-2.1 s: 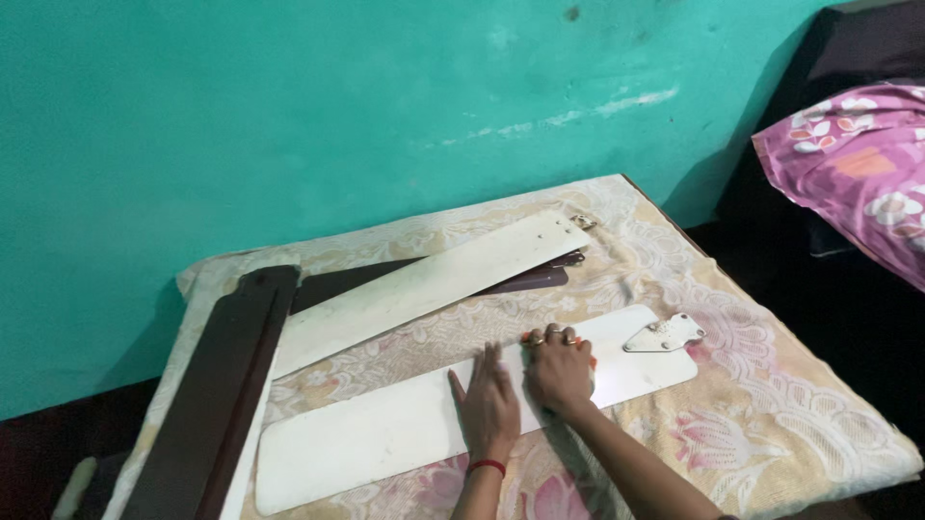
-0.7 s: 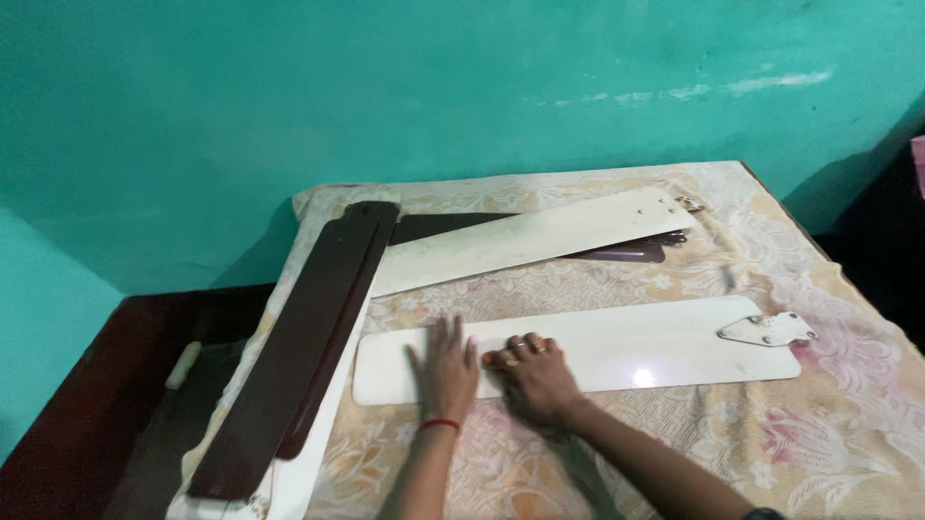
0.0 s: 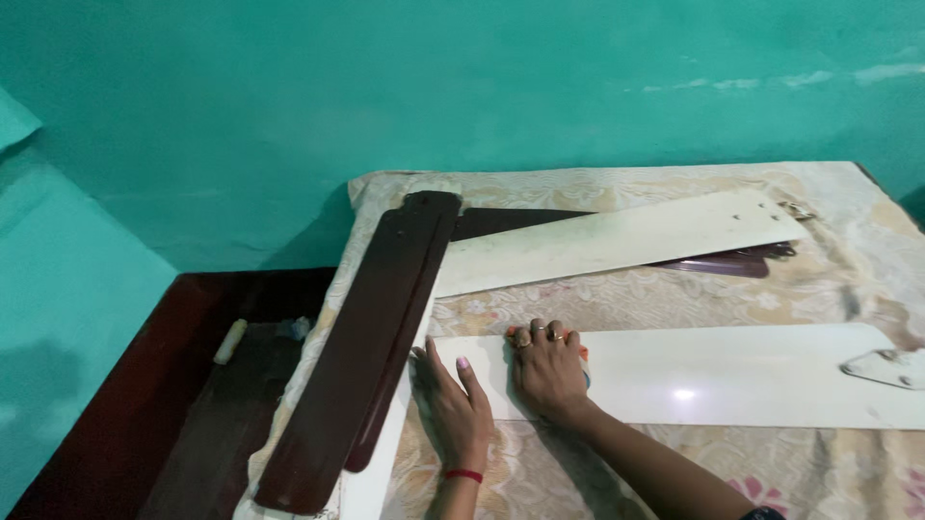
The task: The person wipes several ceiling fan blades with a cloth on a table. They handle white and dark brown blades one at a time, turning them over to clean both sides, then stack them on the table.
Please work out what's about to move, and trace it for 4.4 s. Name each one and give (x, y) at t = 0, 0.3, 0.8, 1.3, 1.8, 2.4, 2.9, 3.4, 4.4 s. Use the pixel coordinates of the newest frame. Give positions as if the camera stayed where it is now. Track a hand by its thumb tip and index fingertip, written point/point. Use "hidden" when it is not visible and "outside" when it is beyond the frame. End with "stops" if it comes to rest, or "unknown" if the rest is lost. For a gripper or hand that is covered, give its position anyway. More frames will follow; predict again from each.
white ceiling fan blade: (679, 376) (679, 376) (679, 376) (679, 376) (679, 376) (679, 376) (697, 386) (664, 389) (664, 381)
blue and orange patterned cloth: (546, 351) (490, 351) (513, 363) (710, 353) (790, 355) (707, 356) (760, 349) (737, 355) (762, 331)
left hand: (463, 361)/(427, 339) (430, 370)/(400, 352) (485, 356)/(450, 328) (502, 369)/(467, 340) (646, 399)/(588, 322) (637, 408)/(606, 307) (655, 390)/(619, 333) (627, 383)/(600, 346) (626, 384)/(595, 343)
right hand: (518, 353)/(524, 335) (454, 362)/(466, 337) (484, 385)/(482, 361) (680, 359)/(677, 334) (771, 337)/(762, 321) (683, 376)/(675, 319) (731, 357)/(711, 325) (691, 343)/(685, 299) (706, 342)/(719, 327)

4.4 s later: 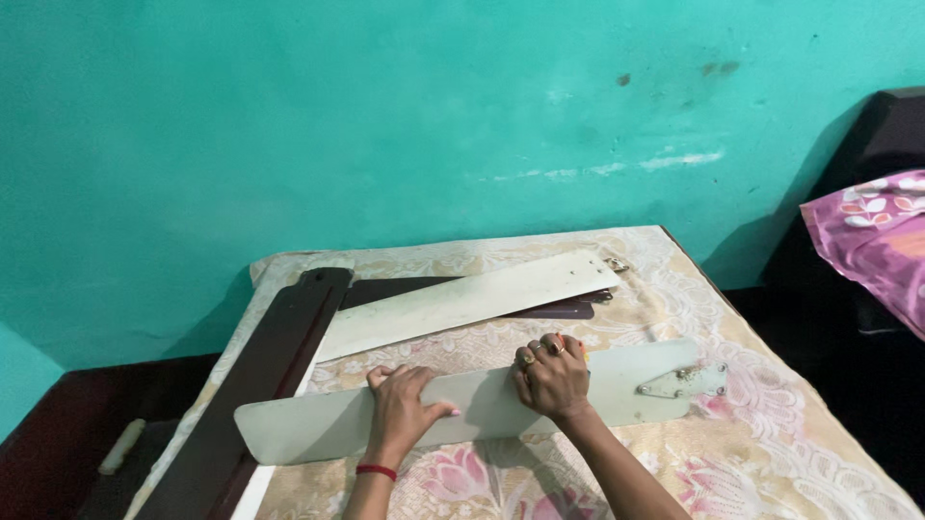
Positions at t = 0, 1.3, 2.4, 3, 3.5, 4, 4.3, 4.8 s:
white ceiling fan blade: (480, 404) (492, 406) (492, 411) (509, 417) (518, 408) (520, 407) (527, 406) (510, 412)
blue and orange patterned cloth: (554, 355) (667, 340) (626, 329) (431, 359) (419, 352) (430, 383) (376, 385) (313, 401)
left hand: (460, 414)/(434, 381) (559, 402)/(543, 370) (561, 402)/(554, 376) (448, 402)/(451, 373) (431, 389)/(413, 347) (447, 385)/(428, 370) (390, 388)/(371, 375) (326, 405)/(312, 390)
right hand: (517, 370)/(524, 356) (645, 329)/(642, 332) (655, 305)/(646, 334) (477, 324)/(456, 323) (461, 372)/(479, 385) (470, 359)/(484, 380) (468, 357)/(483, 379) (458, 370)/(474, 380)

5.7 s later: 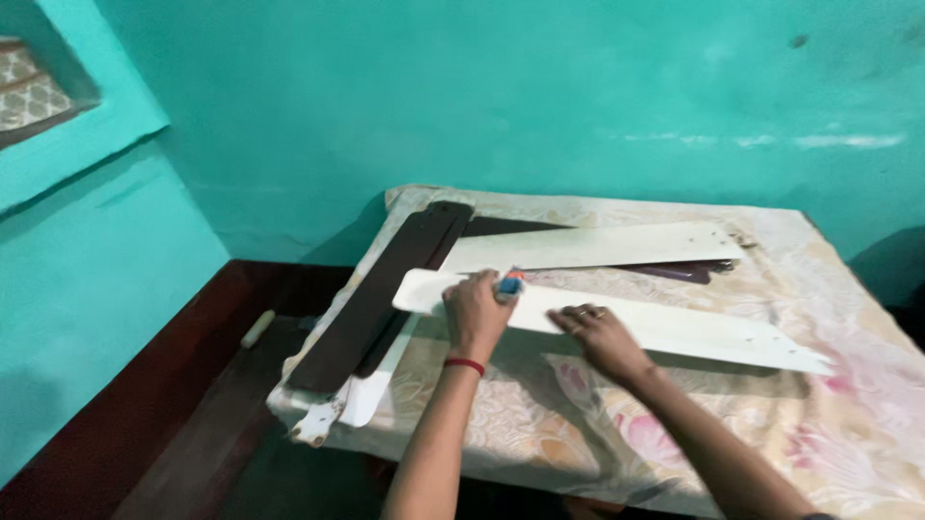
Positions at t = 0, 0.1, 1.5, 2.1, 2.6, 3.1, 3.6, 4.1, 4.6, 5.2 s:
white ceiling fan blade: (600, 319) (601, 324) (610, 342) (617, 323) (611, 323) (607, 331) (608, 329) (611, 328) (641, 324) (630, 336)
blue and orange patterned cloth: (507, 286) (527, 300) (616, 315) (570, 284) (628, 297) (660, 305) (728, 308) (872, 310) (621, 268) (593, 304)
left hand: (515, 298)/(499, 279) (531, 313)/(527, 289) (579, 312)/(550, 299) (573, 307)/(567, 293) (590, 314)/(563, 301) (631, 320)/(631, 310) (647, 329)/(634, 310) (655, 332)/(643, 315) (623, 283)/(623, 276) (598, 326)/(573, 301)
right hand: (583, 330)/(548, 314) (562, 342)/(534, 324) (599, 344)/(602, 302) (566, 309)/(563, 259) (615, 307)/(612, 294) (643, 312)/(649, 289) (705, 303)/(711, 294) (844, 315)/(841, 300) (626, 279)/(630, 247) (626, 311)/(627, 313)

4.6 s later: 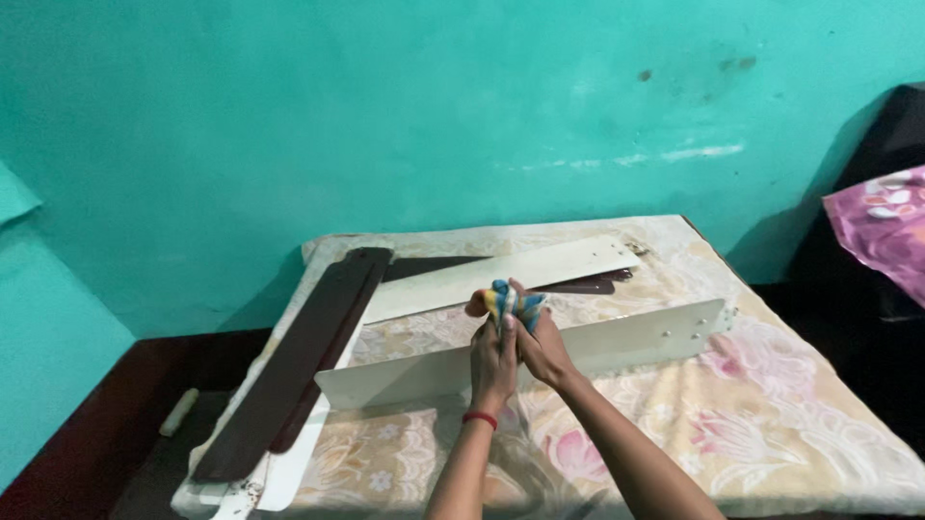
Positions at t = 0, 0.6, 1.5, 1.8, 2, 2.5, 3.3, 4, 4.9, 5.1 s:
white ceiling fan blade: (532, 355) (526, 363) (516, 338) (425, 286) (393, 294) (314, 379) (305, 351) stops
white ceiling fan blade: (494, 276) (494, 276) (494, 276) (494, 276) (494, 276) (494, 276) (494, 276) (484, 279) (520, 306) (514, 320)
blue and orange patterned cloth: (506, 305) (488, 344) (361, 320) (334, 306) (311, 308) (269, 318) (429, 313) (537, 299) (634, 319) (645, 334)
left hand: (507, 320)/(511, 312) (495, 364)/(469, 344) (360, 340)/(359, 337) (328, 314)/(349, 335) (295, 312)/(310, 317) (254, 321)/(266, 322) (407, 308)/(422, 305) (475, 320)/(474, 290) (543, 328)/(551, 306) (553, 338)/(559, 320)
right hand: (511, 316)/(511, 283) (520, 344)/(523, 345) (536, 326)/(550, 309) (458, 266)/(482, 260) (416, 270)/(435, 276) (347, 355)/(338, 346) (420, 296)/(428, 282) (533, 312)/(532, 290) (639, 298)/(645, 301) (653, 316)/(651, 308)

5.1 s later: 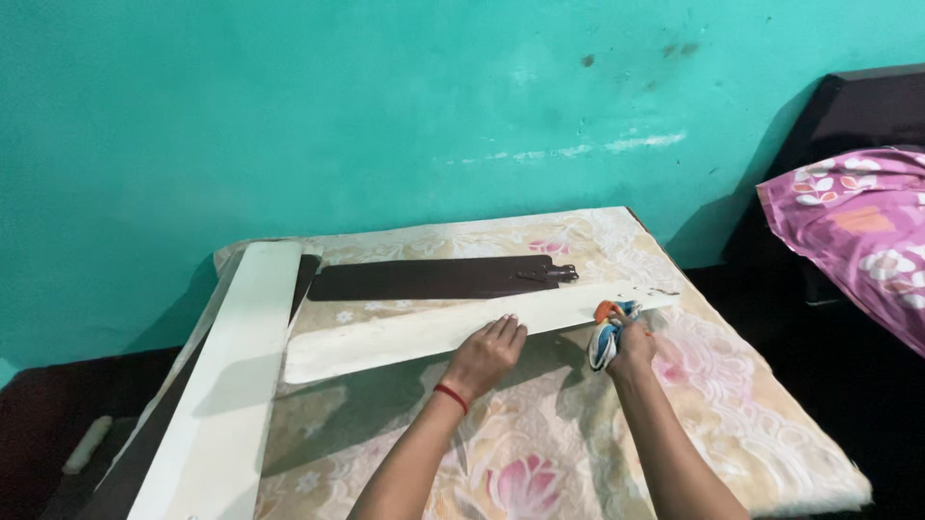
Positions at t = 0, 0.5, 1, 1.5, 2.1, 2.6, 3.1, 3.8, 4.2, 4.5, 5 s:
white ceiling fan blade: (470, 326) (463, 389) (492, 400) stops
blue and orange patterned cloth: (608, 331) (622, 356) (576, 367) (616, 353) (667, 371) (573, 376) (549, 376) (494, 388) (466, 412) (445, 371) (402, 386)
left hand: (512, 346)/(518, 325) (470, 419)/(488, 399) (527, 442)/(518, 402) (532, 395)/(529, 365) (534, 390)/(528, 358) (531, 389)/(525, 359) (524, 379)/(514, 353) (425, 389)/(416, 364) (421, 386)/(415, 364) (415, 383)/(412, 364) (342, 392)/(330, 373)
right hand: (617, 312)/(615, 303) (628, 339)/(640, 328) (556, 374)/(568, 352) (595, 358)/(608, 346) (653, 372)/(666, 357) (556, 389)/(571, 364) (533, 397)/(536, 373) (491, 413)/(490, 388) (464, 437)/(462, 413) (440, 392)/(442, 369) (397, 410)/(393, 381)

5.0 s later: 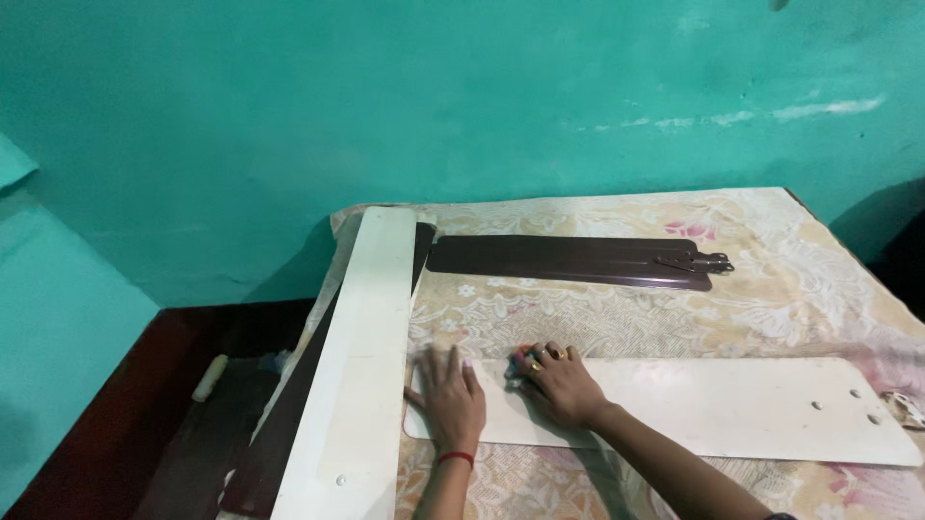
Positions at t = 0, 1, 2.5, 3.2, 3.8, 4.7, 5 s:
blue and orange patterned cloth: (528, 365) (452, 370) (573, 367) (682, 368) (755, 368) (576, 371) (595, 388)
left hand: (465, 364)/(450, 343) (404, 373)/(382, 352) (500, 367)/(479, 339) (543, 367)/(522, 342) (541, 370)/(517, 345) (533, 358)/(508, 334) (517, 367)/(499, 342)
right hand: (523, 389)/(517, 359) (446, 393)/(443, 370) (562, 384)/(568, 362) (668, 384)/(669, 367) (741, 380)/(738, 370) (567, 385)/(572, 364) (587, 410)/(586, 384)

